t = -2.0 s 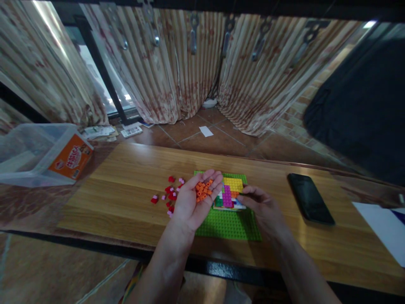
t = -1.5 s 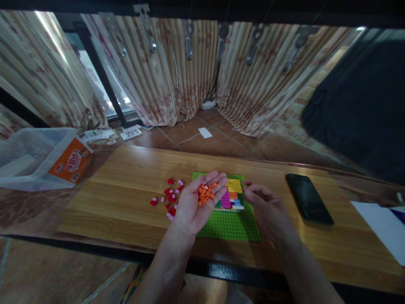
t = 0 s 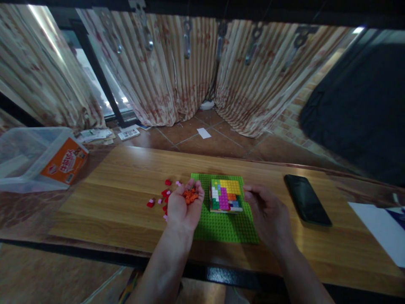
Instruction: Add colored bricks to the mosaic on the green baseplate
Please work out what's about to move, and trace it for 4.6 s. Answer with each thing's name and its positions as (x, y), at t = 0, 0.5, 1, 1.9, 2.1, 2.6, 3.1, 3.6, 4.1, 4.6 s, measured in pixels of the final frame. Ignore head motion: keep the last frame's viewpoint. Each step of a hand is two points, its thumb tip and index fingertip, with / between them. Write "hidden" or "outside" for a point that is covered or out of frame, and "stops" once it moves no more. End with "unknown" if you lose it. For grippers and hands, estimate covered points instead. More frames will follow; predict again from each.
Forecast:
handful of small orange bricks: (190, 196) (194, 196) (194, 196) (196, 196) (196, 195) (198, 196) (200, 193) (205, 194) stops
small orange brick: (244, 189) (229, 200) (231, 200) hidden hidden hidden hidden hidden hidden hidden
left hand: (187, 185)/(187, 183) (194, 186)/(195, 180) (195, 184)/(196, 180) (197, 184)/(199, 180) (197, 184)/(199, 179) (199, 183)/(202, 179) (196, 179)/(205, 175) (196, 176)/(213, 172) stops
right hand: (247, 194)/(242, 191) (232, 202)/(230, 203) (236, 205)/(232, 200) (235, 198)/(237, 189) (234, 198)/(237, 189) (232, 197)/(237, 188) (232, 198)/(236, 190) (218, 201)/(213, 194) (223, 198)/(216, 195) (219, 199)/(216, 198)

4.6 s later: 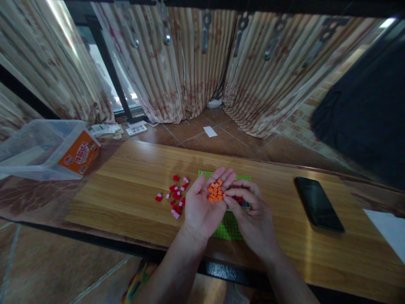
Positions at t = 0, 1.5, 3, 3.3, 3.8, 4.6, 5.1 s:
handful of small orange bricks: (215, 191) (203, 188) (207, 193) (198, 191) (200, 193) (202, 193) (212, 194)
small orange brick: (224, 195) (238, 193) (252, 186) (248, 199) (242, 198) (245, 197) hidden
left hand: (205, 174)/(222, 169) (193, 171)/(208, 170) (199, 172)/(216, 172) (194, 174)/(203, 174) (197, 175)/(204, 174) (199, 175)/(207, 176) (202, 171)/(223, 172)
right hand: (228, 197)/(225, 196) (241, 195)/(240, 192) (253, 190)/(248, 186) (251, 201)/(247, 200) (245, 201)/(242, 198) (244, 198)/(246, 195) (245, 199)/(243, 196)

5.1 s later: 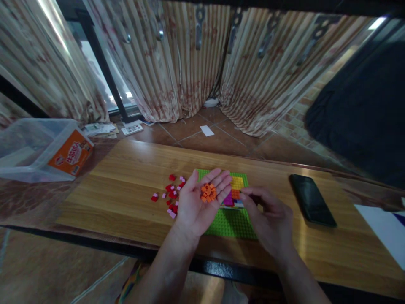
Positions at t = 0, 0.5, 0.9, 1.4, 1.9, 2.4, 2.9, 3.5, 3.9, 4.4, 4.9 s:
handful of small orange bricks: (208, 193) (213, 194) (211, 193) (205, 192) (200, 191) (198, 191) (200, 192) (210, 195) (210, 197) stops
small orange brick: hidden (216, 199) (217, 204) (217, 210) (240, 199) (235, 200) (235, 200) hidden hidden hidden hidden
left hand: (198, 170)/(219, 171) (206, 175)/(226, 173) (201, 173)/(220, 172) (195, 171)/(214, 171) (193, 171)/(206, 170) (192, 171)/(205, 171) (195, 172)/(208, 172) (201, 173)/(221, 173) stops
right hand: (241, 197)/(239, 194) (220, 204)/(216, 201) (220, 208)/(216, 207) (222, 215)/(216, 212) (243, 203)/(241, 199) (236, 203)/(236, 200) (235, 201)/(237, 201) (223, 204)/(220, 196) (220, 200)/(219, 198) stops

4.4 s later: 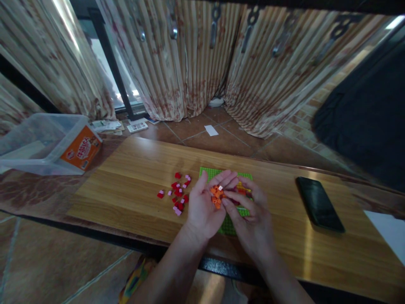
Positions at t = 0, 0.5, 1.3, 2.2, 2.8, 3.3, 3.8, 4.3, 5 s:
handful of small orange bricks: (217, 196) (219, 196) (203, 189) (203, 189) (203, 190) (203, 190) (203, 190) (214, 194) (207, 192)
small orange brick: hidden (224, 196) (251, 193) (242, 202) (242, 198) (245, 196) (244, 195) hidden hidden
left hand: (206, 172)/(229, 172) (207, 172)/(229, 173) (193, 168)/(210, 167) (194, 168)/(210, 166) (194, 168)/(210, 167) (194, 168)/(210, 168) (194, 168)/(210, 169) (202, 170)/(226, 170) (198, 171)/(216, 170)
right hand: (227, 201)/(224, 195) (226, 199)/(226, 197) (253, 197)/(251, 190) (247, 205)/(242, 201) (246, 204)/(242, 197) (246, 198)/(246, 194) (243, 197)/(245, 194) (247, 196)/(245, 193) (244, 193)/(242, 192)

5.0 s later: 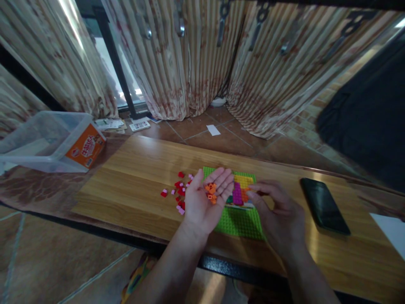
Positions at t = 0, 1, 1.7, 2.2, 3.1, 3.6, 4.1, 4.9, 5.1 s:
handful of small orange bricks: (211, 192) (201, 189) (203, 189) (223, 196) (208, 190) (208, 189) (205, 189) (210, 191) (212, 192)
small orange brick: (247, 190) (247, 199) (246, 194) hidden hidden hidden hidden hidden hidden
small orange brick: hidden hidden hidden hidden (260, 187) (247, 200) (243, 203) stops
left hand: (202, 170)/(220, 169) (196, 170)/(207, 169) (198, 169)/(210, 170) (212, 170)/(236, 172) (200, 167)/(221, 165) (200, 166)/(220, 165) (197, 165)/(217, 164) (202, 167)/(222, 167) (204, 168)/(224, 168)
right hand: (249, 193)/(246, 192) (251, 202)/(251, 197) (249, 195)/(251, 199) (245, 198)/(240, 190) (260, 194)/(258, 184) (252, 205)/(248, 200) (245, 207)/(245, 202) (244, 204)/(247, 202) (244, 203)/(247, 201)

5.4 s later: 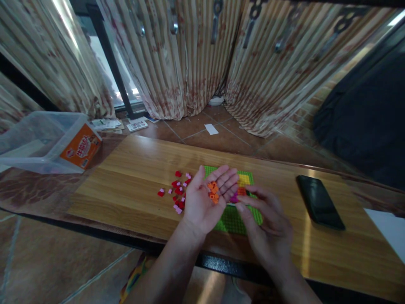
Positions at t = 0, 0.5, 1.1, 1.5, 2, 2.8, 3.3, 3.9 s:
handful of small orange bricks: (213, 192) (216, 191) (203, 187) (203, 188) (204, 188) (204, 189) (213, 191) (223, 194)
small orange brick: hidden (217, 200) (246, 201) (243, 200) (242, 200) (242, 197) hidden hidden
left hand: (203, 167)/(226, 168) (207, 169)/(231, 169) (197, 168)/(210, 167) (197, 168)/(210, 168) (198, 169)/(212, 169) (198, 169)/(211, 169) (203, 168)/(225, 170) (210, 171)/(238, 173)
right hand: (240, 205)/(237, 199) (221, 204)/(218, 201) (249, 203)/(248, 201) (246, 202)/(246, 202) (246, 201)/(244, 204) (244, 196)/(246, 199) (245, 196)/(246, 199) (227, 204)/(224, 202)

